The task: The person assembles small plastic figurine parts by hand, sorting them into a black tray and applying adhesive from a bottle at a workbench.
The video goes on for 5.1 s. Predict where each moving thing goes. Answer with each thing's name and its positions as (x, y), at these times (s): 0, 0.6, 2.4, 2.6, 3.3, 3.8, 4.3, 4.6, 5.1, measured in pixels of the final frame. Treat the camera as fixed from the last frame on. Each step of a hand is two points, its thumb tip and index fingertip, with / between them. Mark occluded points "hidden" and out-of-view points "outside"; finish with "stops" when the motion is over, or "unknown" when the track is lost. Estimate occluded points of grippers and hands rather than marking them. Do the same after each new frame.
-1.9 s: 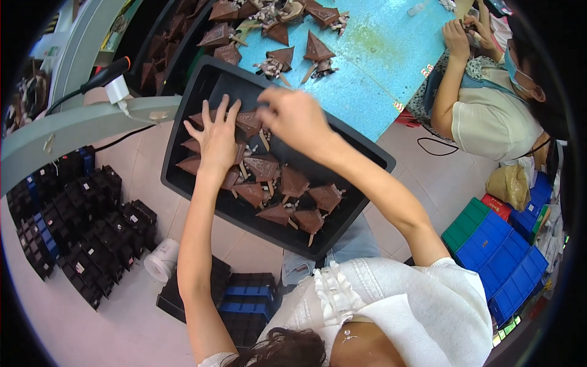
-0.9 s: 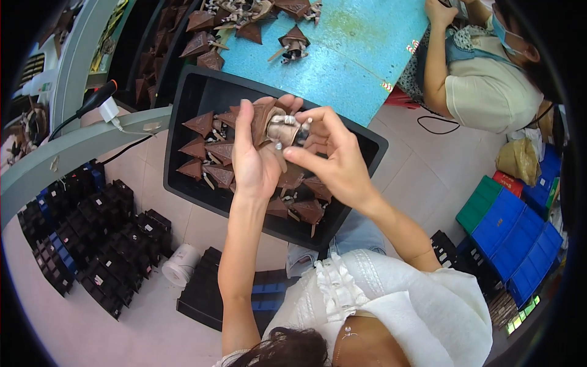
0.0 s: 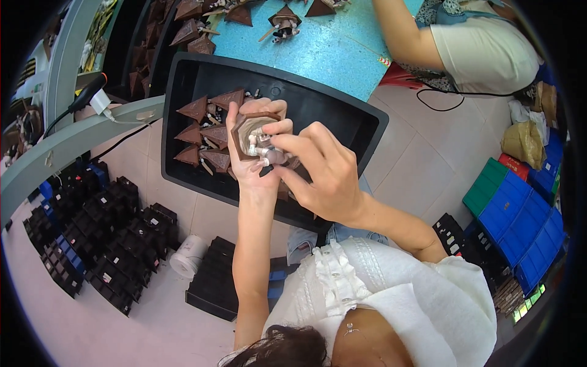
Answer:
figurine with brown pyramid base: (261, 142) (276, 113) hidden hidden (258, 115) stops
figurine with brown pyramid base: (285, 22) (285, 22) (290, 98) (286, 108) (306, 129) (296, 123) stops
figurine with brown pyramid base: (323, 6) (323, 6) (323, 6) (323, 6) (323, 6) (330, 4) (310, 113) (308, 146) (321, 160)
left hand: (227, 103)/(242, 113) (257, 104)/(249, 88) (248, 67)/(269, 76) (251, 92)/(280, 93) (314, 135)/(310, 112) (309, 118)/(290, 97) (267, 97)/(297, 94) (264, 120)/(284, 119) (279, 131)/(293, 132)
right hand: (287, 166)/(290, 146) (291, 118)/(290, 111) (315, 128)/(315, 93) (311, 133)/(311, 107) (316, 134)/(317, 122) (328, 7)/(334, 1) (329, 138)/(326, 108) (340, 162)/(333, 132) (345, 175)/(351, 145)

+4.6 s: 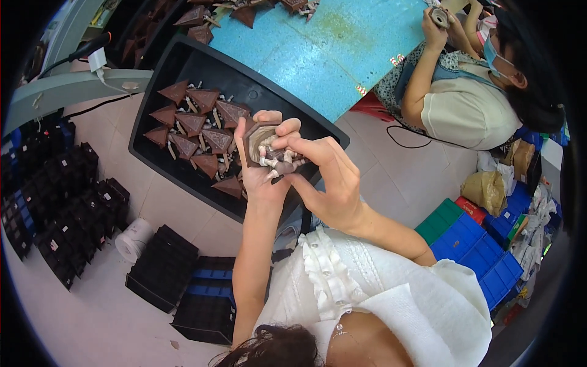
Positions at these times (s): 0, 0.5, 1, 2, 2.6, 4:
figurine with brown pyramid base: (271, 149) (280, 164) (286, 152) (294, 150) stops
figurine with brown pyramid base: hidden hidden hidden (305, 3) (250, 64) (249, 93)
left hand: (239, 117)/(256, 120) (248, 130)/(261, 134) (263, 133)/(283, 132) (273, 101)/(270, 91) (209, 50)/(252, 42) (239, 86)/(241, 67)
right hand: (297, 169)/(297, 140) (299, 181)/(310, 155) (305, 171)/(303, 140) (305, 10)/outside (260, 70)/(258, 59) (246, 107)/(261, 87)

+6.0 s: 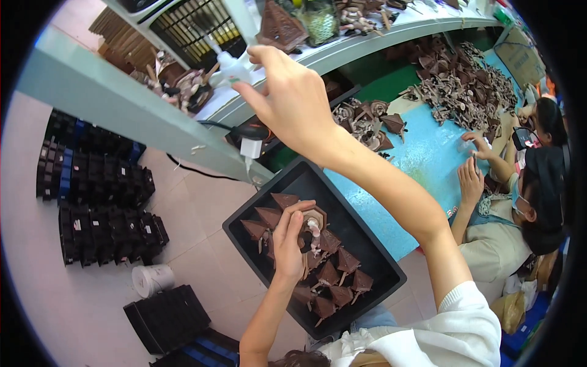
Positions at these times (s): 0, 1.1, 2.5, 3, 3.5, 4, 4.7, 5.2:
figurine with brown pyramid base: (310, 231) (330, 265) (329, 260) (315, 249) (295, 252) (288, 248) (301, 239) (320, 224)
white glue bottle with nozzle: (234, 70) (400, 263) (419, 253) (418, 200) (288, 41) (230, 72) stops
left hand: (298, 211)/(311, 203) (322, 255)/(335, 237) (323, 247)/(331, 234) (303, 236)/(306, 223) (284, 239)/(283, 229) (273, 237)/(274, 224) (292, 230)/(299, 218) (311, 222)/(316, 210)
right hand: (247, 82)/(260, 53) (389, 275)/(397, 249) (414, 262)/(417, 241) (434, 195)/(408, 189) (279, 53)/(286, 35) (231, 85)/(237, 58) (394, 152)/(400, 144) (375, 191)/(379, 184)

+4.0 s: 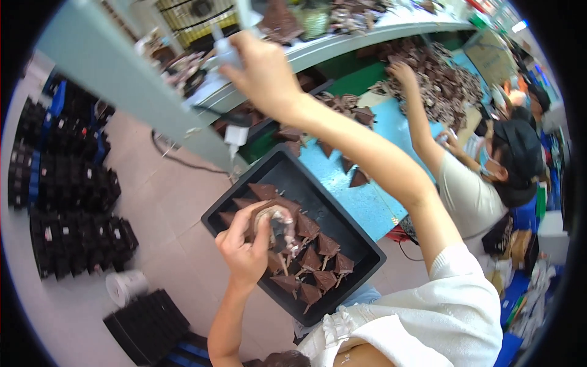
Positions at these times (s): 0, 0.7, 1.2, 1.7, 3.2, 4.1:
figurine with brown pyramid base: (277, 228) (284, 222) (296, 210) (301, 219) (356, 202) (362, 194)
figurine with brown pyramid base: (360, 177) (360, 177) (366, 167) (370, 162) stops
left hand: (262, 216)/(263, 203) (276, 213)/(282, 201) (292, 207)/(296, 195) (296, 211)/(300, 200) (350, 194)/(350, 187) (357, 186)/(358, 177)
right hand: (223, 69)/(232, 44) (365, 139)/(371, 132) (348, 177)/(352, 171) (382, 173)/(391, 166) (366, 178)/(365, 173) (365, 169)/(364, 165)

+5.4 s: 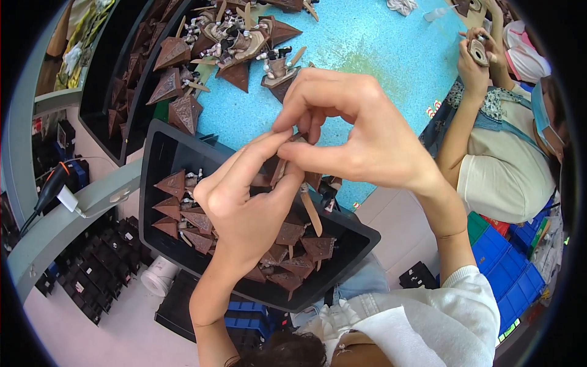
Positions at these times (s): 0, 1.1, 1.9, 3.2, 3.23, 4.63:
figurine with brown pyramid base: (298, 170) (313, 195) (313, 221) (314, 235) (314, 235) (270, 218)
left hand: (287, 155)/(283, 132) (298, 172)/(294, 152) (307, 201)/(311, 179) (309, 220)/(310, 206) (309, 221)/(310, 206) (256, 201)/(252, 173)
right hand: (292, 147)/(287, 125) (298, 162)/(293, 151) (317, 163)/(311, 164) (319, 198)/(315, 195) (318, 199)/(315, 196) (328, 199)/(318, 165)

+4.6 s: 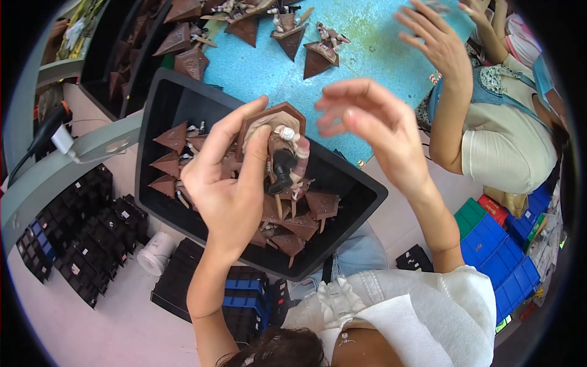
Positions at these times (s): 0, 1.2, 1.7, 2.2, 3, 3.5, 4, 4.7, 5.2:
figurine with brown pyramid base: (278, 147) (189, 108) stops
figurine with brown pyramid base: (321, 55) (321, 55) (307, 88) (285, 141) (252, 186) (273, 169) (254, 133) (241, 120) (226, 130)
figurine with brown pyramid base: (289, 36) (289, 36) (289, 36) (289, 36) (289, 36) (289, 36) (289, 36) (290, 32) (323, 92)
left hand: (263, 131)/(260, 101) (184, 115)/(174, 113) (281, 116)/(252, 80) (235, 111)/(285, 115) (210, 130)/(227, 158) (225, 141)/(259, 136) (222, 128)/(242, 116) (227, 115)/(219, 109) (252, 138)/(214, 114)
right hand: (339, 125)/(327, 96) (235, 129)/(240, 94) (324, 85)/(319, 76) (300, 175)/(301, 146) (275, 226)/(273, 202) (306, 194)/(301, 158) (289, 142)/(288, 130) (283, 45)/(302, 14) (318, 126)/(320, 74)

